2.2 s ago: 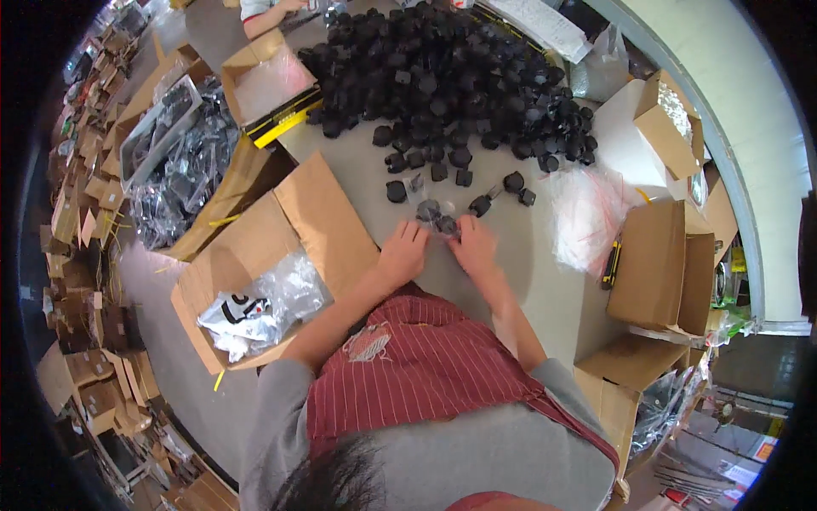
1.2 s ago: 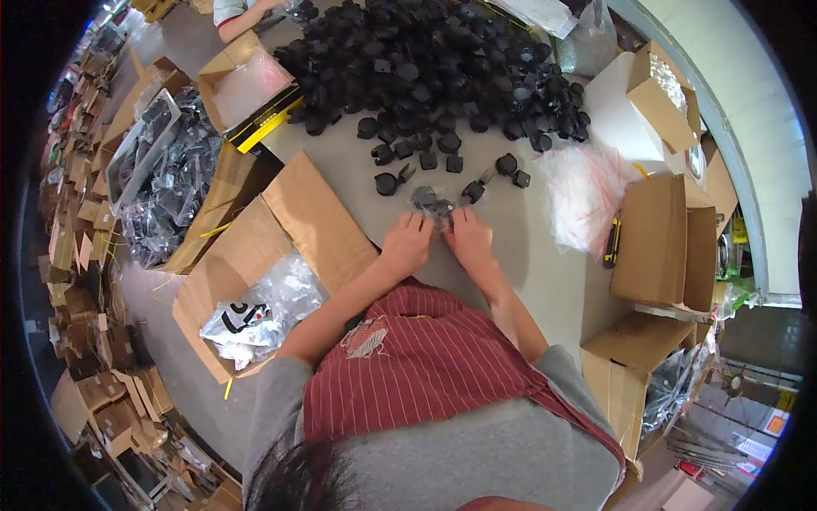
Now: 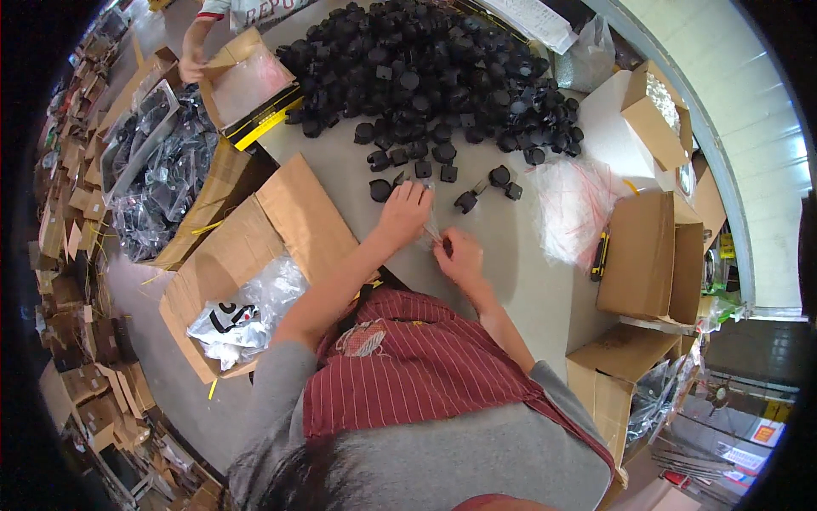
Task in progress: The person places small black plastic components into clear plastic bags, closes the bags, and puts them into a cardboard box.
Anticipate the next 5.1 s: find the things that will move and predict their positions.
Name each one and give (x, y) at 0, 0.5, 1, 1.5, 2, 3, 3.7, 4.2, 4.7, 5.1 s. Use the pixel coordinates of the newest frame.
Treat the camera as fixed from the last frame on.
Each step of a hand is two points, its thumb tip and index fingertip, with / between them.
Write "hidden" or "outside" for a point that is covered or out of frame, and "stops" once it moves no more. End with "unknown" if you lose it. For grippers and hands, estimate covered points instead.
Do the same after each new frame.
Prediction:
clear plastic zip bag: (429, 217) (414, 225) (420, 218) (427, 216) (425, 216) (424, 221) (428, 223) (423, 219) (421, 217) (418, 224)
black plastic component: (467, 201) (469, 209) (459, 262) (468, 268) (465, 253) (440, 241) (437, 235) (436, 231) (431, 227) (428, 228)
left hand: (419, 211)/(427, 193) (393, 248)/(393, 230) (414, 246)/(404, 243) (420, 244)/(411, 239) (420, 245)/(409, 244) (422, 260)/(417, 252) (422, 226)/(429, 213) (423, 255)/(415, 243) (420, 251)/(412, 242) (427, 266)/(423, 259)
right hand: (438, 244)/(444, 238) (460, 219)/(466, 202) (460, 280)/(455, 245) (475, 271)/(467, 238) (459, 269)/(472, 256) (432, 261)/(440, 249) (437, 252)/(444, 242) (439, 253)/(445, 240) (430, 253)/(436, 235) (430, 254)/(432, 240)

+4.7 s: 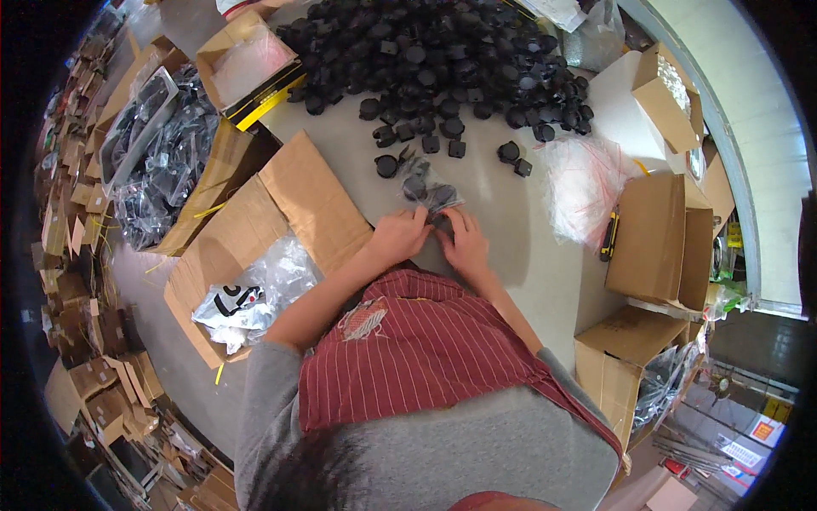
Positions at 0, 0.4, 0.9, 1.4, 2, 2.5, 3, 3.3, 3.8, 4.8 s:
clear plastic zip bag: (430, 193) (427, 201) (414, 201) (429, 241) (441, 246) (439, 241) (432, 249) (429, 246) (469, 244) hidden
black plastic component: (415, 183) (416, 189) (408, 198) (424, 244) (435, 252) (434, 245) (429, 243) (425, 242) (464, 242) hidden
black plastic component: (440, 203) (437, 204) (423, 200) (436, 248) (443, 255) (444, 248) (441, 252) (440, 255) (479, 255) hidden
left hand: (429, 228)/(420, 218) (436, 243)/(432, 236) (429, 235)/(424, 229) (413, 219)/(406, 215) (435, 243)/(438, 234) (434, 228)/(433, 222) (428, 242)/(431, 238) (413, 217)/(410, 213) (440, 207)/(437, 206) (433, 215)/(438, 212)
right hand: (439, 230)/(446, 211) (439, 231)/(441, 217) (439, 227)/(439, 219) (457, 248)/(454, 242) (452, 250)/(454, 244) (456, 239)/(461, 233) (442, 251)/(445, 243) (454, 260)/(459, 255) (500, 264)/(508, 264) (662, 273)/(666, 269)

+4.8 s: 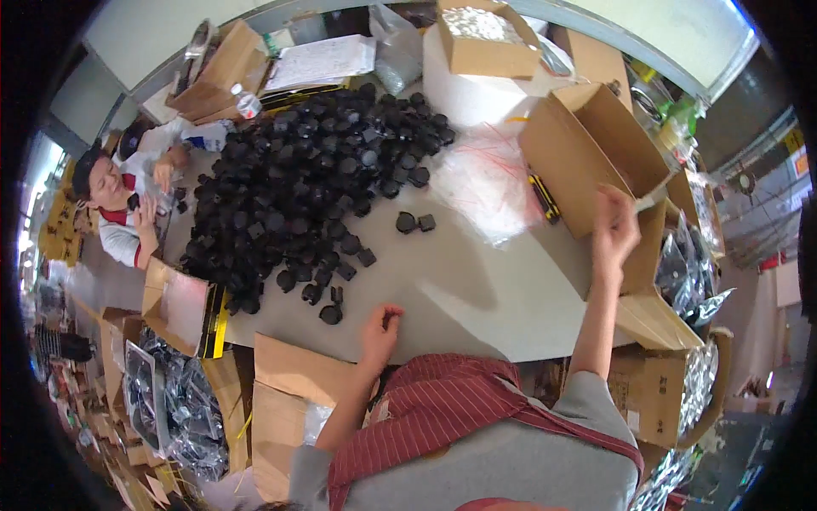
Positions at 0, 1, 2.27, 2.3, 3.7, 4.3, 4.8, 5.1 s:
clear plastic zip bag: hidden hidden (413, 316) (411, 319) (382, 337) (396, 323) (386, 316) (377, 320)
left hand: (396, 316)/(398, 310) (399, 313)/(400, 306) (423, 339)/(414, 320) (425, 339)/(414, 321) (356, 337)/(337, 332) (383, 336)/(381, 338) (392, 333)/(381, 321) (378, 343)/(368, 333)
right hand: (606, 200)/(607, 193) (490, 184)/(499, 182) (425, 295)/(409, 282) (425, 295)/(408, 287) (410, 336)/(416, 336) (415, 312)/(418, 310) (402, 312)/(388, 311) (408, 308)/(390, 296)

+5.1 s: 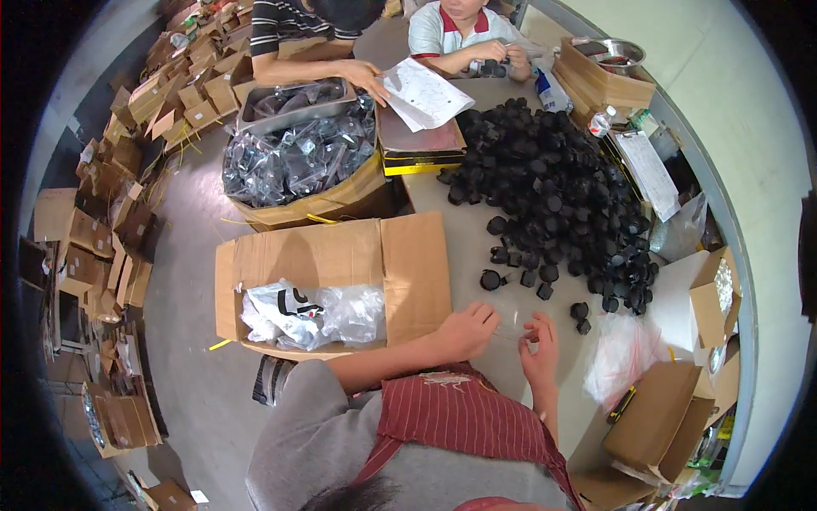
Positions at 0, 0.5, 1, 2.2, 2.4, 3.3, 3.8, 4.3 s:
clear plastic zip bag: (509, 323) (492, 310) (494, 268) (507, 321) (510, 326) (505, 317) (501, 308) (492, 303)
black plastic component: (581, 316) (565, 313) (555, 327) (550, 337) (554, 340) (550, 335) (550, 326) (523, 348)
left hand: (485, 332)/(493, 320) (468, 331)/(480, 320) (488, 302)/(504, 288) (502, 352)/(506, 340) (502, 358)/(509, 343) (503, 352)/(508, 342) (493, 347)/(500, 337) (489, 343)/(498, 331)
right hand: (521, 343)/(528, 324) (555, 325)/(571, 304) (549, 331)/(566, 317) (544, 345)/(563, 330) (546, 346)/(566, 334) (550, 344)/(562, 331) (544, 335)/(548, 328) (531, 347)/(521, 332)

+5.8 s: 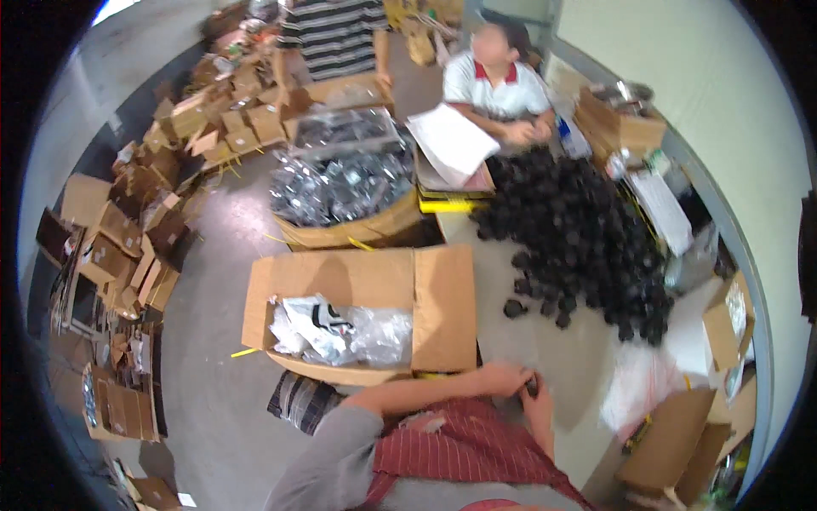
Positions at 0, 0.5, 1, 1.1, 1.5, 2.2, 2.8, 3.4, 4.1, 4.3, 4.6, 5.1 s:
clear plastic zip bag: (513, 354) (526, 336) (518, 332) (516, 329) (516, 328) (528, 337) (530, 342) (520, 332) (518, 324) (520, 326) (518, 327) (517, 339)
black plastic component: (531, 385) (529, 364) (523, 340) (520, 334) (519, 333) (535, 348) (537, 350) (521, 340) (522, 334) (520, 332) stops
left hand: (518, 384)/(524, 374) (515, 365)/(519, 356) (510, 362)/(512, 357) (507, 356)/(509, 350) (502, 351)/(501, 346) (510, 364)/(511, 357) (518, 365)/(518, 358) (515, 375)/(526, 359) (526, 365)/(534, 349) (526, 364)/(536, 350) (523, 370)/(533, 360) (521, 377)/(531, 367)
right hand: (520, 387)/(534, 372) (529, 380)/(533, 372) (515, 366)/(520, 358) (514, 360)/(519, 355) (508, 352)/(512, 353) (523, 360)/(522, 362) (524, 373)/(522, 361) (543, 364)/(530, 355) (559, 361)/(539, 354) (551, 359)/(538, 350) (550, 355)/(531, 340) (554, 359)/(529, 342)

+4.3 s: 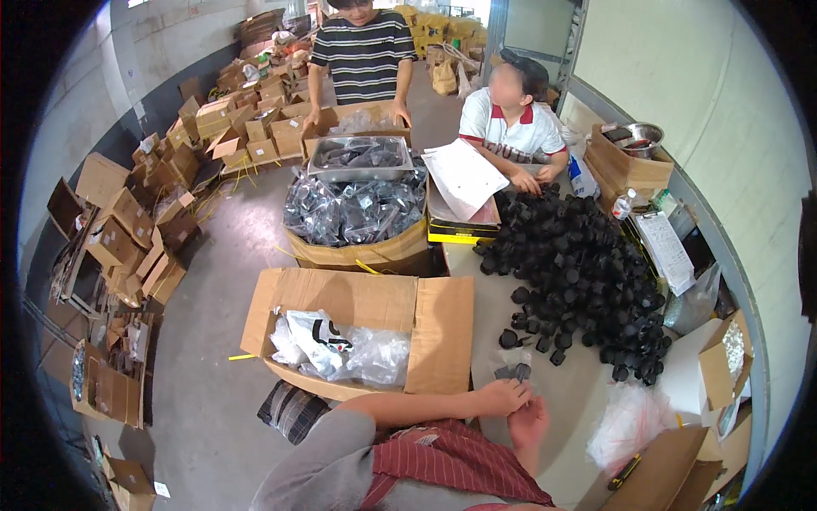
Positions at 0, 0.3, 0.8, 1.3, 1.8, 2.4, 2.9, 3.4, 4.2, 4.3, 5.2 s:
black plastic component: (514, 372) (510, 371) (509, 374) (508, 360) (511, 356) (511, 361) (511, 349) (513, 355) stops
black plastic component: hidden hidden hidden hidden hidden (547, 343) (553, 393) (551, 402) (544, 403) (543, 405) (515, 403)
left hand: (517, 403)/(528, 390) (513, 408)/(524, 399) (511, 415)/(522, 406) (505, 414)/(519, 405) (493, 401)/(502, 389) (495, 402)/(513, 386) (483, 392)/(487, 375) (490, 404)/(485, 390) (494, 396)/(489, 390) (493, 397)/(489, 390) (501, 403)/(499, 396)
right hand: (543, 400)/(530, 390) (541, 396)/(524, 380) (545, 400)/(523, 382) (552, 389)/(518, 369) (516, 411)/(505, 404) (537, 360)/(539, 342) (548, 414)/(553, 399) (541, 408)/(562, 398) (537, 408)/(546, 392) (535, 411)/(544, 397) (515, 417)/(526, 402)

